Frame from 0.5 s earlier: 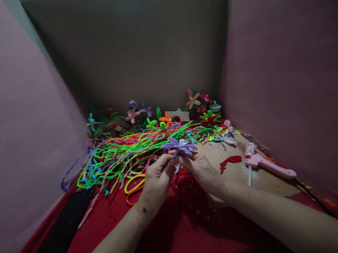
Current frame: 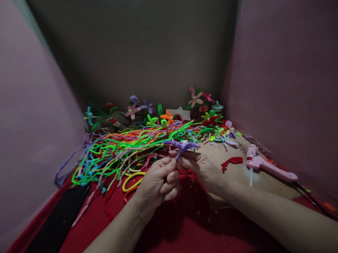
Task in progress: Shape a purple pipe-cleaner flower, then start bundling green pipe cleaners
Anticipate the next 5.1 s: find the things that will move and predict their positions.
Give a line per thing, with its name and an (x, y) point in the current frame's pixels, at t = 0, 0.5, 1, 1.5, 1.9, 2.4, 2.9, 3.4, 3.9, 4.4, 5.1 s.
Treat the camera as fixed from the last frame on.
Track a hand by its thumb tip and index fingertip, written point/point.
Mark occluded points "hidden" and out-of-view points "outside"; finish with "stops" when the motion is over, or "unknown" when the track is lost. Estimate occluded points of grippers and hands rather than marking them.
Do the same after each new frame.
purple pipe-cleaner flower with white stamens: (183, 146) (186, 148) (184, 147) (186, 148) (184, 158) (184, 161) (182, 160) (180, 157) (186, 147) stops
left hand: (177, 160)/(177, 167) (179, 167)/(181, 163) (179, 168)/(182, 165) (182, 162)/(183, 163) (170, 166)/(171, 184) (173, 166)/(169, 180) (171, 175)/(189, 192) (190, 174)/(177, 182) (173, 160)/(175, 161) (184, 170)/(180, 161) (179, 167)/(182, 167)

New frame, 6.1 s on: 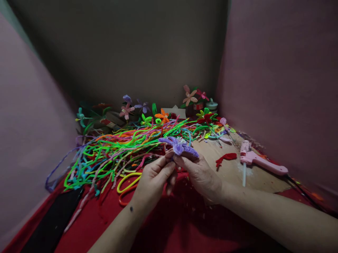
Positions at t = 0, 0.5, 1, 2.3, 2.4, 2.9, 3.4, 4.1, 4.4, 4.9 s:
left hand: (177, 164)/(179, 164) (174, 167)/(176, 174) (174, 161)/(176, 161) (178, 163)/(177, 169) (179, 161)/(178, 166) (174, 161)/(176, 163) (173, 162)/(174, 170) (177, 167)/(176, 157) (173, 167)/(175, 160) (169, 164)/(172, 163)

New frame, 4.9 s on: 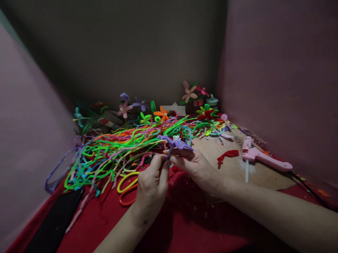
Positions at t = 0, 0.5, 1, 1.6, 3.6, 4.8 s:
left hand: (169, 163)/(172, 162) (173, 162)/(172, 171) (175, 165)/(175, 166) (173, 160)/(174, 161) (173, 162)/(172, 171) (176, 165)/(177, 168)

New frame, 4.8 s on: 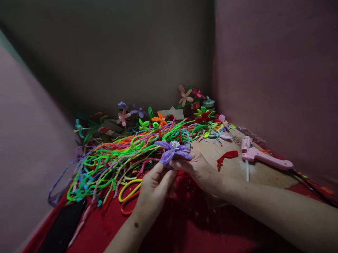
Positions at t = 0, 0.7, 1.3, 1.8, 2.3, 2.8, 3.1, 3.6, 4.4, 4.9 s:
purple pipe-cleaner flower with white stamens: (174, 150) (172, 153) (170, 151) (174, 149) (175, 152) (176, 159) (173, 154) (174, 151) stops
left hand: (174, 170)/(176, 173) (170, 169)/(171, 180) (170, 167)/(172, 178) (171, 168)/(176, 178) (171, 174)/(175, 171) (168, 177)/(173, 182) (171, 172)/(173, 176) (169, 169)/(172, 180) (177, 172)/(177, 167) (171, 173)/(175, 169)
right hand: (171, 162)/(165, 162) (168, 172)/(163, 164) (169, 164)/(163, 160) (171, 163)/(165, 159) (170, 165)/(165, 159) (170, 173)/(165, 167) (168, 173)/(163, 167) (171, 166)/(164, 160) (172, 160)/(166, 158) (170, 160)/(164, 159)

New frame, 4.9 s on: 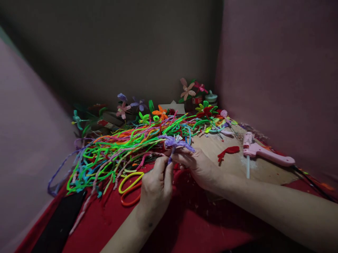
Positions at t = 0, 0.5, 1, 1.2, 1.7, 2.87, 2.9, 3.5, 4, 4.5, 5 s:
left hand: (172, 166)/(176, 163) (177, 164)/(178, 160) (172, 160)/(175, 167) (173, 161)/(175, 167) (174, 160)/(176, 165) (173, 162)/(175, 167) (173, 162)/(175, 167) (174, 164)/(175, 170) (175, 163)/(176, 169) stops
right hand: (172, 153)/(165, 152) (172, 157)/(166, 156) (173, 156)/(166, 157) (173, 156)/(165, 156) (174, 157)/(166, 156) (174, 160)/(167, 159) (174, 160)/(167, 159) (174, 161)/(168, 161) (173, 161)/(166, 157) stops

